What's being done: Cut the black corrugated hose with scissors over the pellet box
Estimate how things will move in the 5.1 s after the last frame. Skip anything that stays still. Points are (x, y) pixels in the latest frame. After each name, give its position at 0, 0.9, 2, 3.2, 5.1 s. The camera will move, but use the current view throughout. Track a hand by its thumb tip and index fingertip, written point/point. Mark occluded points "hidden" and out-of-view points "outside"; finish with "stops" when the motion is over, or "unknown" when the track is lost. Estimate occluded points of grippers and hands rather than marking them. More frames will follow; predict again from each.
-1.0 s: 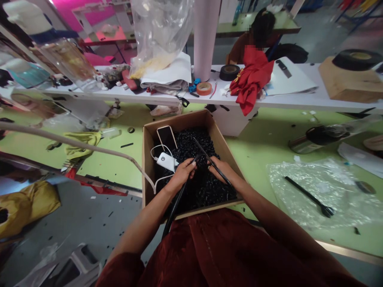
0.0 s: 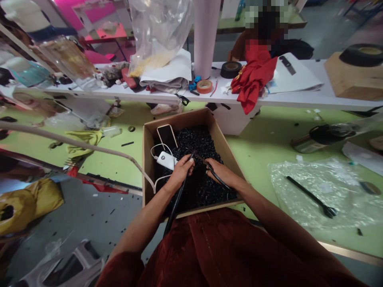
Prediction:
black-handled scissors: (210, 168) (209, 168) (209, 165) (211, 161) (233, 153)
black corrugated hose: (177, 202) (177, 203) (178, 203) (196, 194) (142, 168)
left hand: (195, 159)/(196, 157) (196, 159)/(196, 157) (197, 163)/(195, 162) (204, 205)/(207, 197) (152, 177)/(154, 164)
right hand: (209, 172)/(204, 164) (209, 171)/(204, 167) (211, 170)/(208, 167) (211, 165)/(208, 158) (230, 157)/(231, 148)

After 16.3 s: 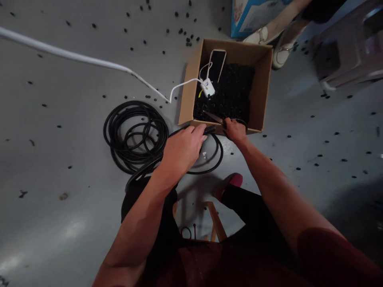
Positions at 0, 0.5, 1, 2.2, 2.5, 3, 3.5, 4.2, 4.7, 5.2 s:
black-handled scissors: (223, 122) (227, 104) (212, 135) (287, 209) (345, 191) (290, 174) (276, 176) (273, 179) (264, 181) (257, 183)
black corrugated hose: (138, 139) (151, 123) (135, 136) (84, 214) (130, 197) (176, 154) (181, 152) (189, 153) (183, 151) (182, 150)
cardboard box of black pellets: (228, 88) (232, 71) (227, 104) (225, 140) stops
left hand: (203, 137)/(204, 130) (203, 141)/(203, 132) (207, 146)/(208, 139) (288, 177)/(279, 163) (306, 176)/(296, 161) (280, 153)/(273, 144) (269, 158)/(266, 151) (271, 167)/(268, 162) (259, 167)/(251, 170) (254, 166)/(248, 166)
right hand: (224, 128)/(227, 122) (228, 109)/(232, 104) (215, 141)/(216, 137) (282, 222)/(279, 209) (329, 202)/(315, 175) (280, 182)/(275, 165) (272, 188)/(262, 170) (267, 189)/(263, 181) unknown

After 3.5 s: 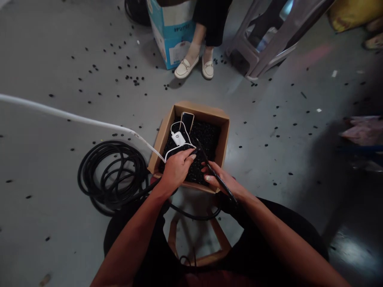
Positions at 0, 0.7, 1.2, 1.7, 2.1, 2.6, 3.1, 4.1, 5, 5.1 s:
black-handled scissors: (209, 166) (214, 169) (212, 173) (210, 177) (212, 171) (214, 168) (214, 167) (215, 167) stops
black corrugated hose: (114, 179) (125, 177) (126, 176) (128, 175) (127, 175) (122, 177) (120, 178) (119, 179) (130, 176) (131, 177)
left hand: (193, 155)/(195, 150) (203, 160)/(205, 157) (201, 163)/(201, 168) (200, 164)/(200, 165) (203, 159)/(203, 153) (202, 157)/(202, 150) (203, 154)/(202, 148) (202, 146)/(201, 153) (205, 157)/(207, 160) (205, 157)/(207, 160)
right hand: (204, 177)/(202, 165) (211, 179)/(209, 174) unknown

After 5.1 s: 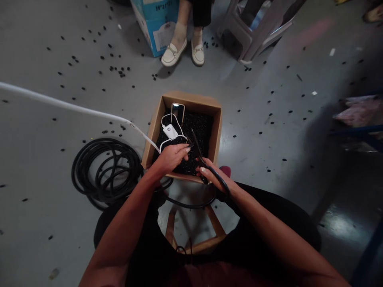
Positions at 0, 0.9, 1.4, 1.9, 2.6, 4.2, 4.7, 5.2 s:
left hand: (189, 149)/(193, 152) (191, 152)/(191, 161) (189, 154)/(187, 162) (190, 154)/(191, 156) (188, 147)/(193, 140) (194, 153)/(197, 146) stops
right hand: (201, 169)/(196, 159) (198, 172)/(196, 167) unknown

